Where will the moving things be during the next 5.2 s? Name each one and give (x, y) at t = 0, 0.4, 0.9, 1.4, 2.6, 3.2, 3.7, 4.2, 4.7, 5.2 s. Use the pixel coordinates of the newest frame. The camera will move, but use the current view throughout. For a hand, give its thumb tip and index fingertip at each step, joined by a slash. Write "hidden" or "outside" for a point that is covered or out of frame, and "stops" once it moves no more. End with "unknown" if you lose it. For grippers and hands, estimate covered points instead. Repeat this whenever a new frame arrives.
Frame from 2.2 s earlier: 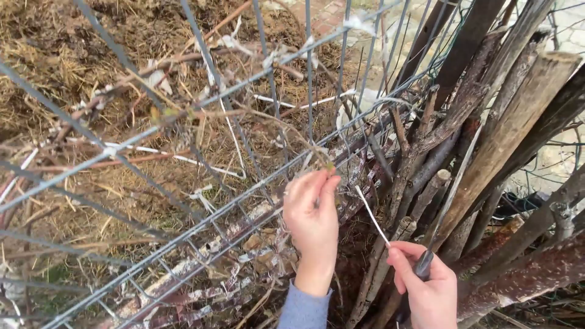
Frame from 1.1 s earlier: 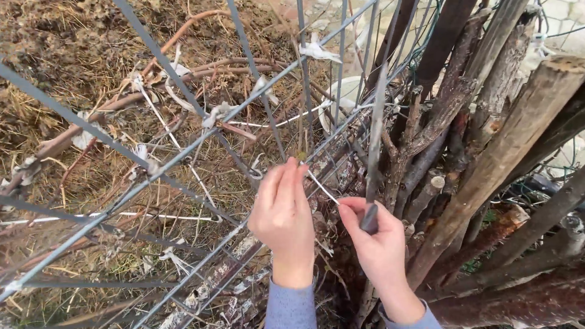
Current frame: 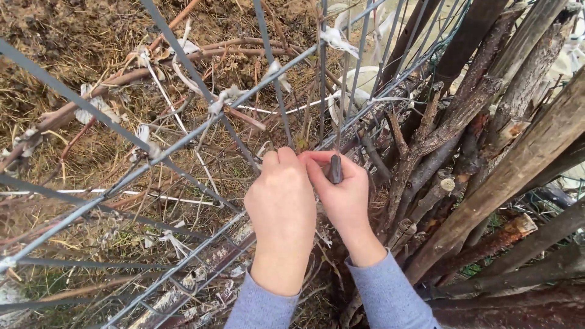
knife with black handle: (338, 137) (356, 153) (336, 147) (336, 154) (344, 168) (344, 163) (353, 153) (348, 141) (364, 153) (361, 148)
white string: (306, 157) (298, 167) (298, 176) (299, 177) (299, 174) (299, 172) (296, 171) stops
left hand: (302, 159)/(288, 170) (304, 161)/(303, 184) (308, 207)/(312, 207) (298, 188)/(306, 178) (302, 182)/(312, 187) (305, 178)/(314, 183) (301, 179)/(308, 186) (297, 185)/(297, 183) (300, 188)/(304, 185) (303, 187)/(306, 181)
right hand: (306, 160)/(303, 155) (314, 181)/(310, 179) (304, 186)/(303, 188) (305, 190)/(304, 186) (309, 203)/(312, 198) (309, 202)/(311, 197) (309, 186)/(310, 180) (300, 176)/(302, 175) (307, 175)/(323, 169) (307, 173)/(311, 171)

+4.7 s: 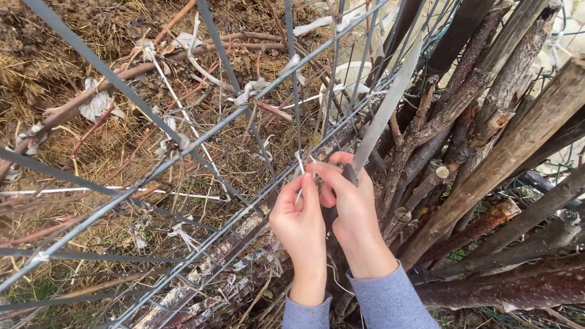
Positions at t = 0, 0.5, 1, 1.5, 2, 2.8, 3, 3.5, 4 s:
knife with black handle: (369, 142) (366, 138) (378, 120) (388, 119) (380, 126) (312, 133) (325, 127) (355, 137) (358, 140)
left hand: (308, 177)/(312, 175) (311, 176)/(313, 171) (294, 184)/(295, 180) (279, 183)/(283, 183) (306, 176)/(301, 163) (302, 164)/(305, 162) (301, 167)/(305, 166) (321, 178)/(322, 166) (321, 172)/(325, 164)
right hand: (316, 164)/(330, 159) (315, 163)/(319, 161) (325, 136)/(326, 139) (326, 130)/(323, 132) (324, 157)/(324, 154) (324, 157)/(323, 147) (315, 143)/(315, 158) (323, 169)/(321, 168) (334, 174)/(329, 172)

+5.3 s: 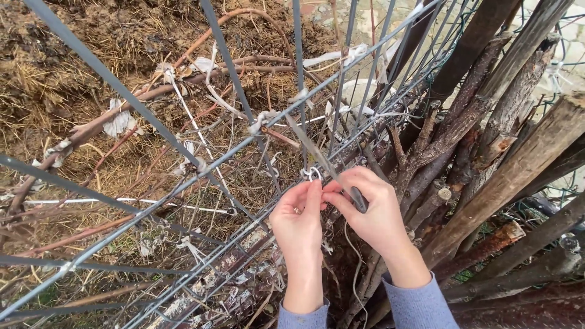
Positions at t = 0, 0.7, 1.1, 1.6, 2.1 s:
knife with black handle: (327, 166) (368, 146) (365, 137) stops
right hand: (326, 195)/(326, 190) (325, 184)/(321, 179) (317, 177)/(324, 163) (317, 183)/(320, 173) (319, 179)/(318, 174)

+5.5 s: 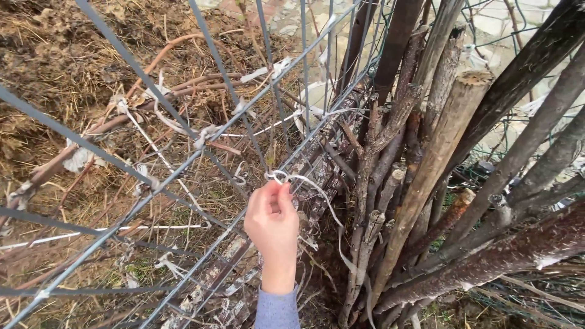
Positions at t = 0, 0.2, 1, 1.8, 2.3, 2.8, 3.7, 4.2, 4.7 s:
knife with black handle: hidden hidden (299, 146) (312, 126) (305, 141) (310, 143) (373, 228) (344, 231) (321, 215)
white string: (315, 187) (308, 196) (276, 176) (273, 172) (275, 171) (273, 174) (290, 204) (278, 208) (287, 206)
left hand: (285, 185)/(282, 184) (286, 186)/(282, 185) (279, 187)/(280, 187) (262, 192)/(264, 192) (279, 180)/(272, 179) (272, 182)/(275, 196) (283, 201)/(305, 205) (274, 222)/(297, 240) (283, 219)/(298, 243)

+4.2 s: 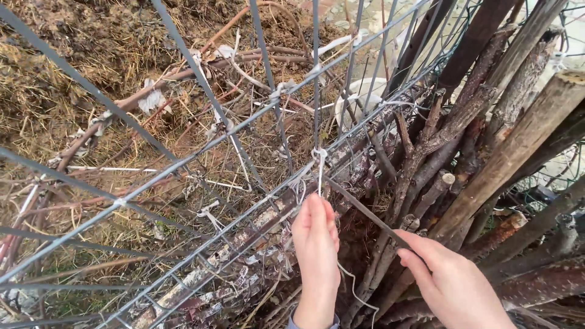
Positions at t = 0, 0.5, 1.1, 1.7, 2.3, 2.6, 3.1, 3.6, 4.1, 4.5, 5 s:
knife with black handle: (379, 224) (361, 201) (371, 205) (357, 190) (373, 195) (371, 190) (381, 194) (363, 187) (368, 193) (367, 198) (348, 189)
white string: (320, 185) (328, 184) (324, 189) (329, 189) (333, 192) (331, 195) (332, 201) (333, 201) (336, 200) (336, 199) (331, 201)
left hand: (313, 197)/(334, 219) (322, 196)/(333, 223) (327, 197)/(342, 209) (334, 201)/(349, 214) (335, 204)/(348, 217) (334, 206)/(347, 218) (338, 211)/(350, 223) (340, 213)/(354, 225) (345, 209)/(357, 225) (346, 213)/(358, 224) (340, 212)/(350, 226)
right hand: (401, 256)/(394, 231) (391, 228)/(383, 213) (403, 230)/(394, 214) (387, 211)/(381, 202) (406, 212)/(399, 204) (394, 202)/(388, 196) (408, 204)/(401, 196) (393, 199)/(412, 218) (399, 204)/(410, 222) (432, 224)/(431, 242) (405, 212)/(404, 224)

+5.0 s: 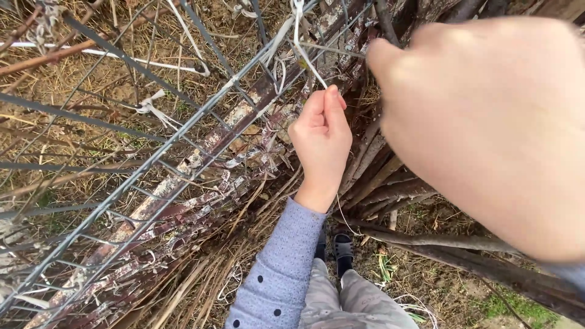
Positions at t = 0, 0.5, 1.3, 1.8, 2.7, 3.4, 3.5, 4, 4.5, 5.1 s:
knife with black handle: (346, 52) (344, 52) (343, 50) (330, 51) (366, 196) (335, 238) (325, 243) (342, 221) (351, 220) (374, 214)
white string: (319, 79) (318, 78) (319, 80) (321, 81) (343, 223) (319, 260) (319, 260) (316, 227) (322, 224) (338, 212)
long dry vine cane: hidden hidden hidden hidden hidden (230, 276) (230, 276) (229, 262) (231, 280) (268, 253)
left hand: (331, 93)/(343, 111) (330, 95)/(342, 109) (327, 98)/(340, 110) (332, 98)/(343, 116) (342, 235)/(350, 241) (323, 259)/(330, 245) (316, 261)/(322, 246) (234, 264)/(233, 260) (241, 266)/(238, 265) (283, 231)/(279, 228)
right hand: (426, 80)/(423, 97) (427, 95)/(419, 105) (418, 94)/(416, 102) (383, 81)/(393, 94) (388, 233)/(384, 211) (339, 271)/(337, 264) (330, 273)/(328, 268) (334, 245)/(333, 247) (343, 243)/(342, 245) (361, 239)/(359, 242)

